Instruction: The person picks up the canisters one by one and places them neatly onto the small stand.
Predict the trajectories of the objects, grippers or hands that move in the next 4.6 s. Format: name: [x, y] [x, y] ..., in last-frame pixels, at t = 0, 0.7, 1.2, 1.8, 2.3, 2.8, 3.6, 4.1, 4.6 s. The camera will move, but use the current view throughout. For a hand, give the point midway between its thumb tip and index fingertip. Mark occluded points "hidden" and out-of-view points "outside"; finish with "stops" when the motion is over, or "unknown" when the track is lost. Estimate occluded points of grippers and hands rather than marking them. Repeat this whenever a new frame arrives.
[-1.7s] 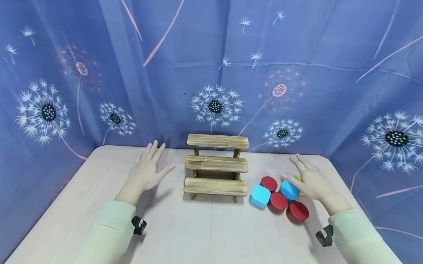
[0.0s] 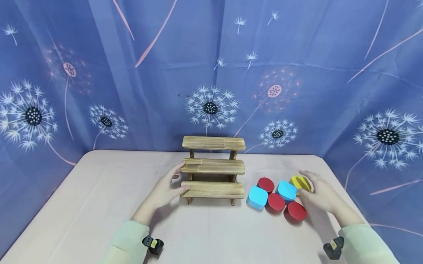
yellow square canister: [300, 185] [299, 186] [299, 186] [302, 184] [304, 179] [304, 175] [301, 170] [298, 166] [293, 163]
right hand: [301, 180] [299, 185] [300, 186] [302, 184] [306, 177] [306, 172] [300, 167] [300, 163] [295, 160]

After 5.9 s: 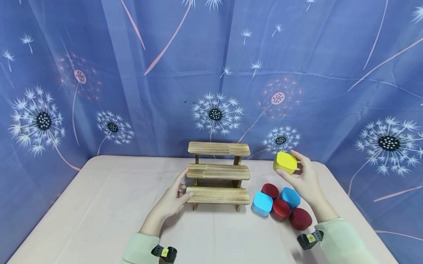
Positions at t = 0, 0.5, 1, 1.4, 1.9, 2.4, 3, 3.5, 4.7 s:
yellow square canister: [285, 163] [277, 160] [270, 157] [265, 155] [259, 152] [253, 151] [248, 151] [246, 149] [241, 148]
right hand: [287, 161] [280, 157] [273, 155] [268, 153] [261, 150] [255, 149] [250, 148] [247, 147] [243, 146]

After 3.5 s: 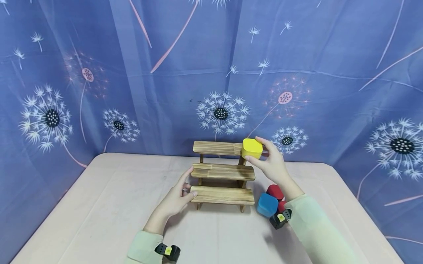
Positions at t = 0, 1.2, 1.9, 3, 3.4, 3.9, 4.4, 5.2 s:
yellow square canister: [252, 149] [246, 148] [245, 147] [237, 146] [232, 146] [228, 146] [224, 146] [217, 145]
right hand: [253, 147] [248, 146] [246, 145] [238, 144] [233, 144] [229, 144] [225, 145] [218, 143]

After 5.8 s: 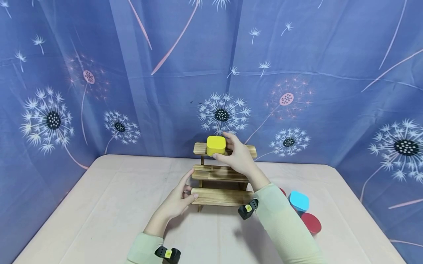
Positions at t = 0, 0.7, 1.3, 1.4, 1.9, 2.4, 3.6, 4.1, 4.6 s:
yellow square canister: [216, 146] [215, 145] [212, 144] [212, 144] [211, 144] [210, 144] stops
right hand: [221, 143] [221, 145] [218, 146] [218, 146] [217, 147] [216, 149] [213, 150] [214, 150] [221, 155]

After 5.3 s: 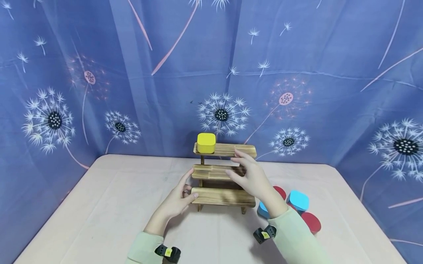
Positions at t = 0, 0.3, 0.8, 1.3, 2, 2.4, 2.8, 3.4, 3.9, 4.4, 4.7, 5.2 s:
right hand: [231, 165] [235, 171] [241, 178] [251, 182] [261, 190] [265, 194] [267, 197] [268, 199] [268, 201] [268, 203] stops

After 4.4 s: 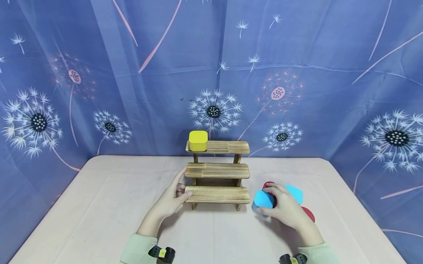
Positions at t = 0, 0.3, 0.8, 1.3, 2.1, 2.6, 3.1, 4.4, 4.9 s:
blue square canister: [263, 202] [262, 202] [263, 202] [264, 201] [265, 200] [265, 199] [266, 195] [268, 192] [268, 190]
right hand: [262, 199] [262, 200] [263, 201] [264, 199] [265, 197] [265, 195] [265, 193] [267, 188] [268, 186]

